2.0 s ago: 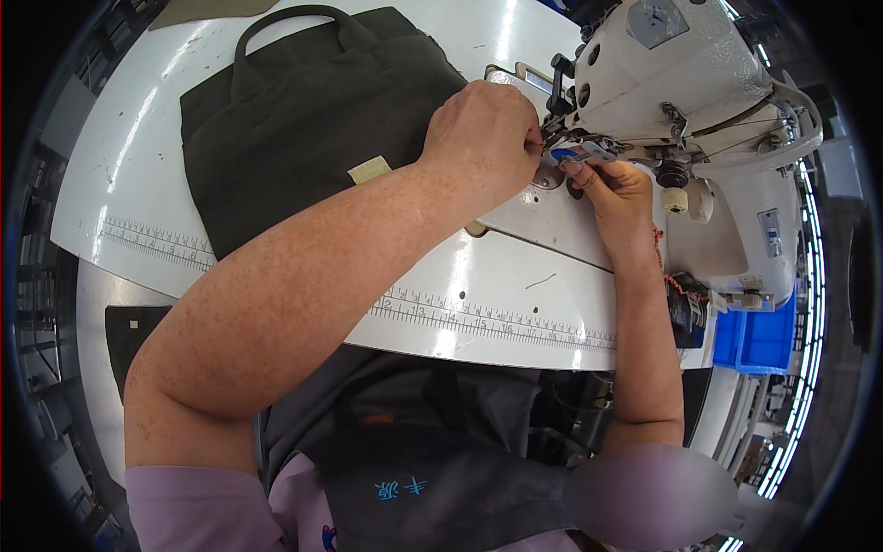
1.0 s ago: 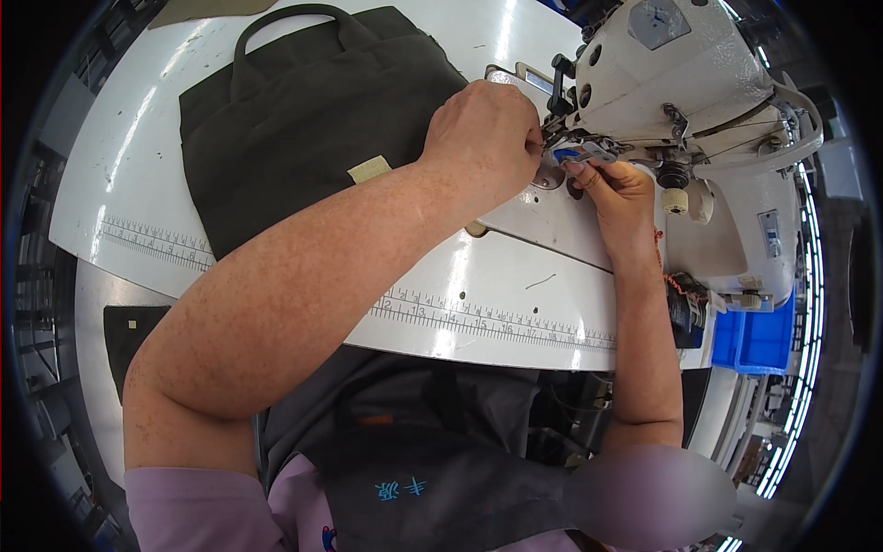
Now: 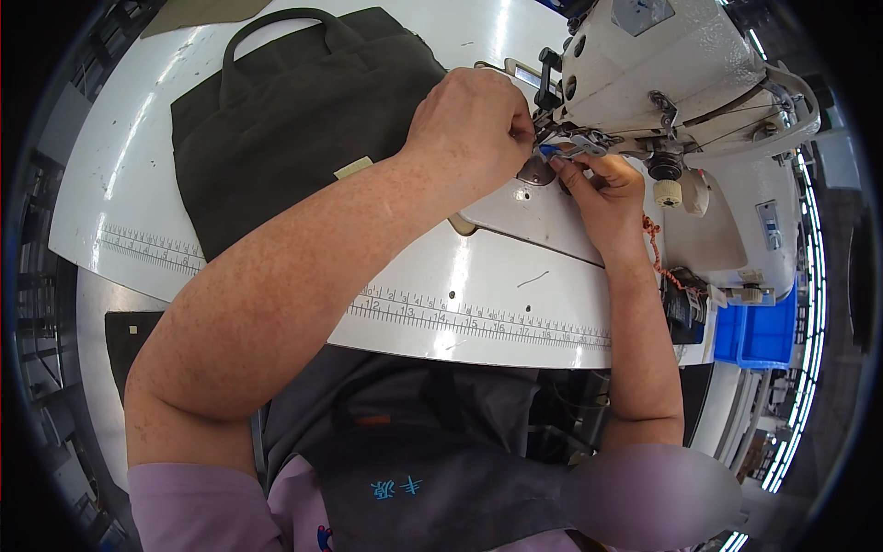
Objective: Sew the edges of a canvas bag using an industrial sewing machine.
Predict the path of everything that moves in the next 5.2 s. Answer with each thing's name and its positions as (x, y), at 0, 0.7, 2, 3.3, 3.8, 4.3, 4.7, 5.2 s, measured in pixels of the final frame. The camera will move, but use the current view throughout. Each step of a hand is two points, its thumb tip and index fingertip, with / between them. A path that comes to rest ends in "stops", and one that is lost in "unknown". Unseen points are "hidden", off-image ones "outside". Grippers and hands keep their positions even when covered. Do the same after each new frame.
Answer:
dark green canvas bag: (294, 119) (294, 119) (294, 119) (294, 119) (298, 129) (308, 207) (338, 231) (355, 237)
small blue needle threader: (549, 152) (557, 156) (709, 275) hidden hidden hidden hidden hidden
left hand: (511, 136)/(509, 131) (513, 131)/(514, 123) (497, 120)/(499, 123) (458, 113)/(469, 107) (431, 199)/(465, 156) (450, 201)/(480, 150) (474, 191)/(488, 140) (496, 186)/(501, 136)
right hand: (547, 166)/(552, 159) (558, 165)/(562, 164) (708, 282)/(708, 269) (721, 310)/(723, 304) (584, 276)/(595, 246) (526, 201)/(532, 178) (563, 182)/(572, 162) (527, 203)/(525, 175)

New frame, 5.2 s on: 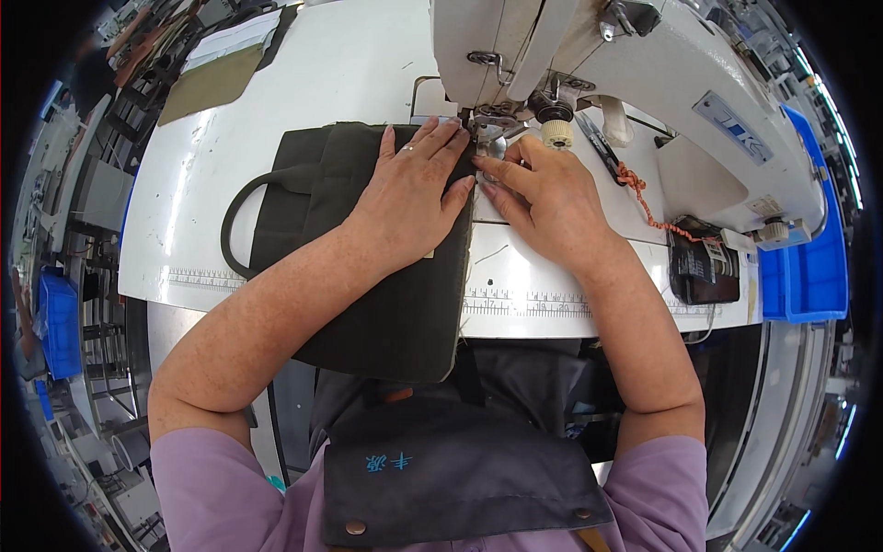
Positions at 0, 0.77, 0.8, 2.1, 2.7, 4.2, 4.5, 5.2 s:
dark green canvas bag: (362, 248) (371, 244) (372, 244) (364, 237) (377, 241) (393, 247) (388, 247) (387, 243)
left hand: (462, 180)/(459, 134) (471, 199)/(450, 119) (473, 200)/(450, 119) (479, 196)/(452, 119) (485, 187)/(451, 112) (465, 129)/(458, 111) (463, 127)/(453, 106) (461, 118)/(453, 102)

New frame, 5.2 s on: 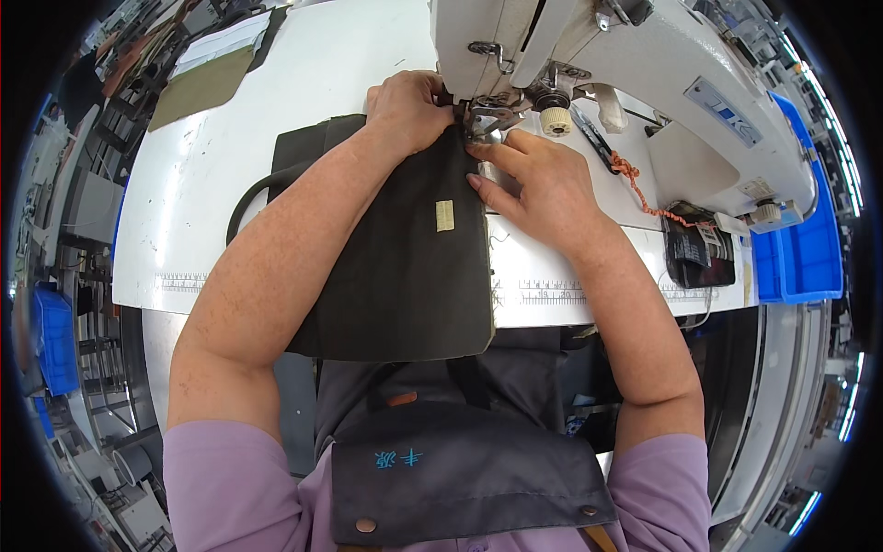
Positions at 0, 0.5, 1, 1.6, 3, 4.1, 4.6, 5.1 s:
dark green canvas bag: (384, 240) (379, 234) (375, 234) (373, 235) (365, 238) (349, 220) (352, 218) (397, 261)
left hand: (454, 114)/(445, 98) (443, 100)/(441, 88) (446, 105)/(440, 96) (442, 103)/(438, 93) (474, 168)/(424, 100) (449, 158)/(426, 97) (476, 164)/(425, 108) (474, 153)/(425, 161)
right hand: (476, 181)/(480, 155) (476, 182)/(476, 152) (473, 182)/(476, 154) (621, 171)/(620, 159) (811, 173)/(807, 164) (471, 132)/(481, 124) (506, 124)/(507, 119) (505, 131)/(499, 121)

